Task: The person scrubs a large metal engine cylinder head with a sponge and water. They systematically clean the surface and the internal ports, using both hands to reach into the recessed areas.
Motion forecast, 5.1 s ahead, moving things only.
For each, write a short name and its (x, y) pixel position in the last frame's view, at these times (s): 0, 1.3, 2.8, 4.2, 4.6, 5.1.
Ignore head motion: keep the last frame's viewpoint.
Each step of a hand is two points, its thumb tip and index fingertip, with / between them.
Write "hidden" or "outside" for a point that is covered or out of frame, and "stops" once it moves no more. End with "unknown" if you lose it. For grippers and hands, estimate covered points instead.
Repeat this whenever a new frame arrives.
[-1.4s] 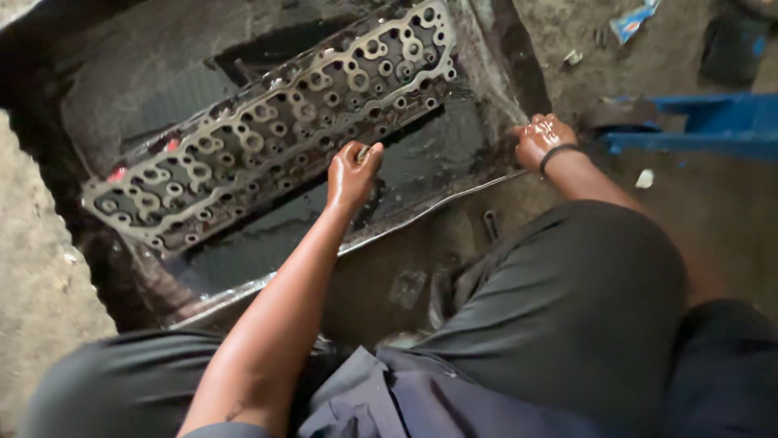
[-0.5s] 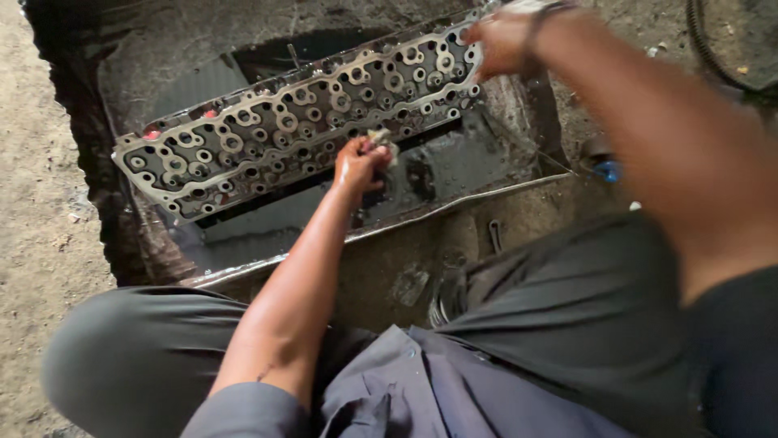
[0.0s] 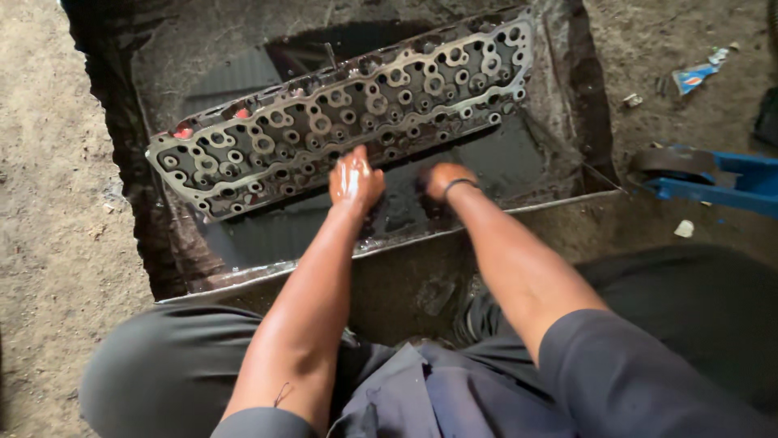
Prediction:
dark wet scrubbing rag: (423, 181) (431, 186) (387, 84) (421, 118) (431, 59) (429, 63)
left hand: (379, 174)/(361, 154) (355, 142)/(322, 88) (337, 131)/(321, 95) (354, 142)/(321, 88) stops
right hand: (426, 189)/(436, 182) (426, 200)/(425, 195) (394, 102)/(392, 80) (422, 131)/(420, 114) (428, 81)/(450, 57) (429, 77)/(436, 72)

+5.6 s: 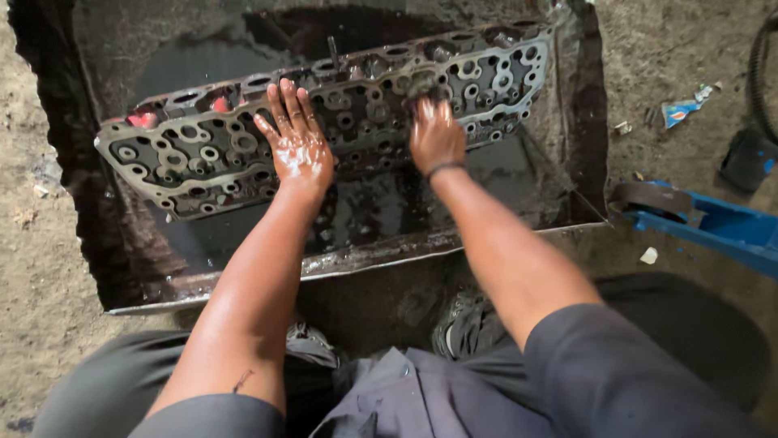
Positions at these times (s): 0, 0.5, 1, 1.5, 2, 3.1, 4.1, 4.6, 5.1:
dark wet scrubbing rag: (424, 97) (425, 95) (426, 94) (441, 175) (447, 165) (346, 95) (350, 98) (327, 113) (360, 183)
left hand: (326, 146)/(295, 89) (325, 146)/(296, 90) (321, 141)/(296, 88) (329, 147)/(295, 90) (329, 148)/(300, 95) (309, 139)/(295, 95) (313, 134)/(297, 90) stops
right hand: (418, 117)/(422, 105) (413, 121)/(421, 98) (414, 110)/(426, 81) (436, 180)/(452, 170) (429, 177)/(439, 163) (356, 123)/(354, 88) (359, 117)/(363, 82) (339, 137)/(330, 100) (371, 193)/(362, 175)

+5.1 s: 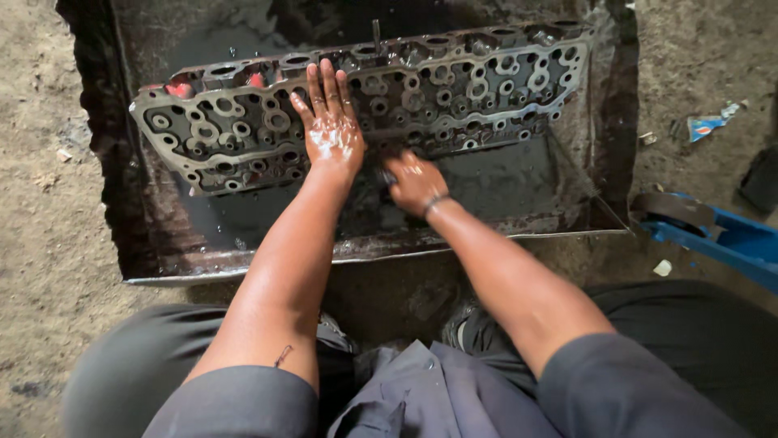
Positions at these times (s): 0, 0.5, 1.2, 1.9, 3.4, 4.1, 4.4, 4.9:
dark wet scrubbing rag: (388, 173) (425, 198) (405, 130) (383, 93) (442, 88) (476, 88) (523, 99) (492, 158)
left hand: (346, 115)/(337, 69) (344, 117)/(337, 70) (348, 117)/(338, 71) (348, 117)/(339, 71) (351, 124)/(340, 73) (357, 125)/(343, 71) (357, 127)/(347, 72) (367, 133)/(350, 73)
right hand: (398, 184)/(390, 165) (422, 213)/(430, 195) (415, 154)/(411, 131) (396, 112)/(399, 81) (456, 86)/(461, 82) (483, 100)/(489, 82) (516, 103)/(533, 86) (490, 168)/(496, 159)

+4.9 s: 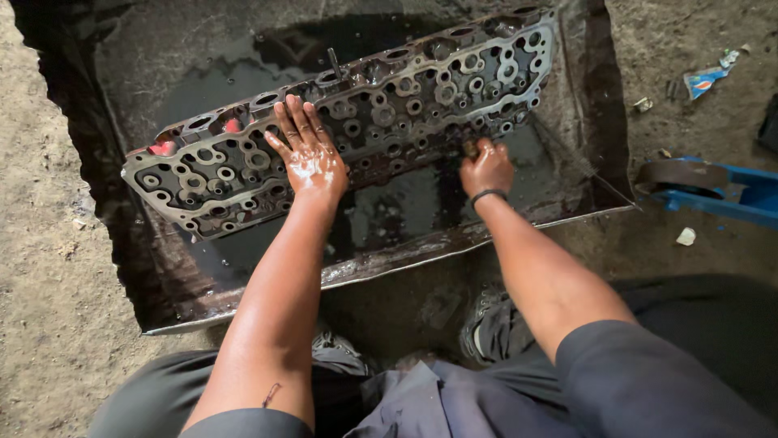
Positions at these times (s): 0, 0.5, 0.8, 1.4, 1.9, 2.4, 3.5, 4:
dark wet scrubbing rag: (472, 150) (427, 200) (440, 181) (421, 198) (478, 40) (404, 89) (539, 37) (453, 141)
right hand: (471, 160)/(477, 150) (432, 210)/(437, 199) (433, 187)/(465, 159) (419, 216)/(417, 197) (486, 55)/(494, 33) (408, 107)/(399, 84) (535, 50)/(555, 27) (448, 159)/(460, 150)

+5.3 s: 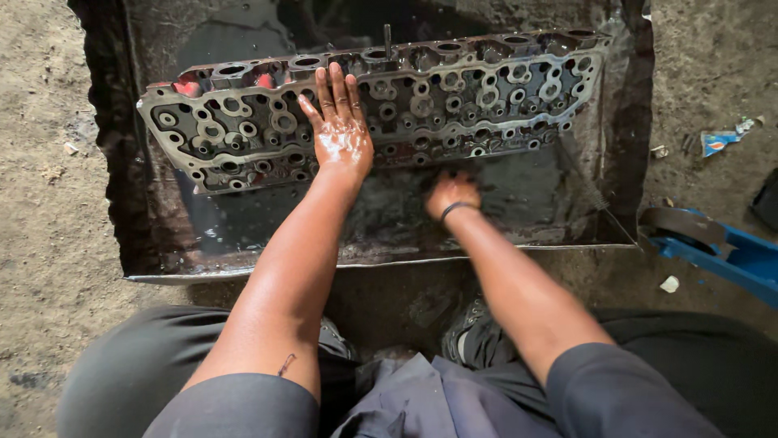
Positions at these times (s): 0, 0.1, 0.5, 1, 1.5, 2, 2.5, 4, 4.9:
dark wet scrubbing rag: (447, 179) (440, 187) (434, 189) (358, 83) (284, 97) (357, 86) (294, 87) (266, 83) (238, 105)
right hand: (439, 195)/(448, 181) (432, 206)/(438, 184) (422, 209)/(427, 187) (350, 103)/(356, 76) (289, 109)/(279, 80) (367, 89)/(361, 74) (291, 99)/(303, 74) (353, 132)/(343, 58) (346, 138)/(337, 52)

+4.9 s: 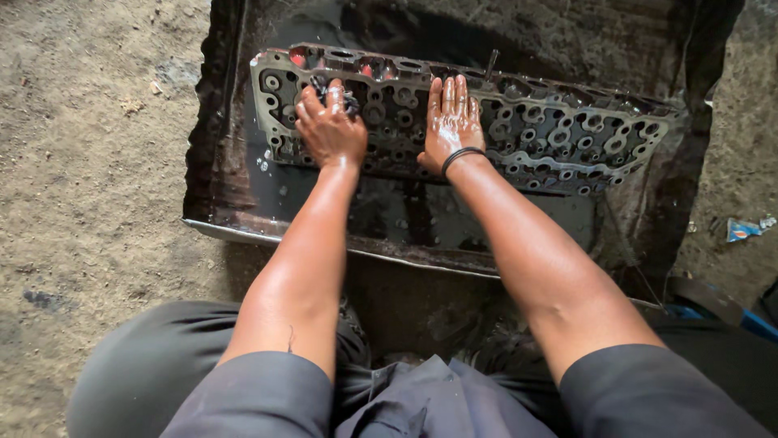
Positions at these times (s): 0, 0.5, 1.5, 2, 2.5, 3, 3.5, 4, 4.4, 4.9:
dark wet scrubbing rag: (333, 96) (352, 89) (342, 102) (320, 80) (334, 84) (337, 88) (354, 88) (349, 123) (364, 122) (368, 183)
left hand: (352, 118)/(332, 84) (353, 101)/(333, 87) (349, 118)/(336, 86) (338, 98)/(309, 66) (335, 103)/(323, 82) (359, 103)/(333, 87) (362, 84)/(339, 75) (353, 128)/(330, 75) (371, 133)/(337, 79) (383, 214)/(379, 193)

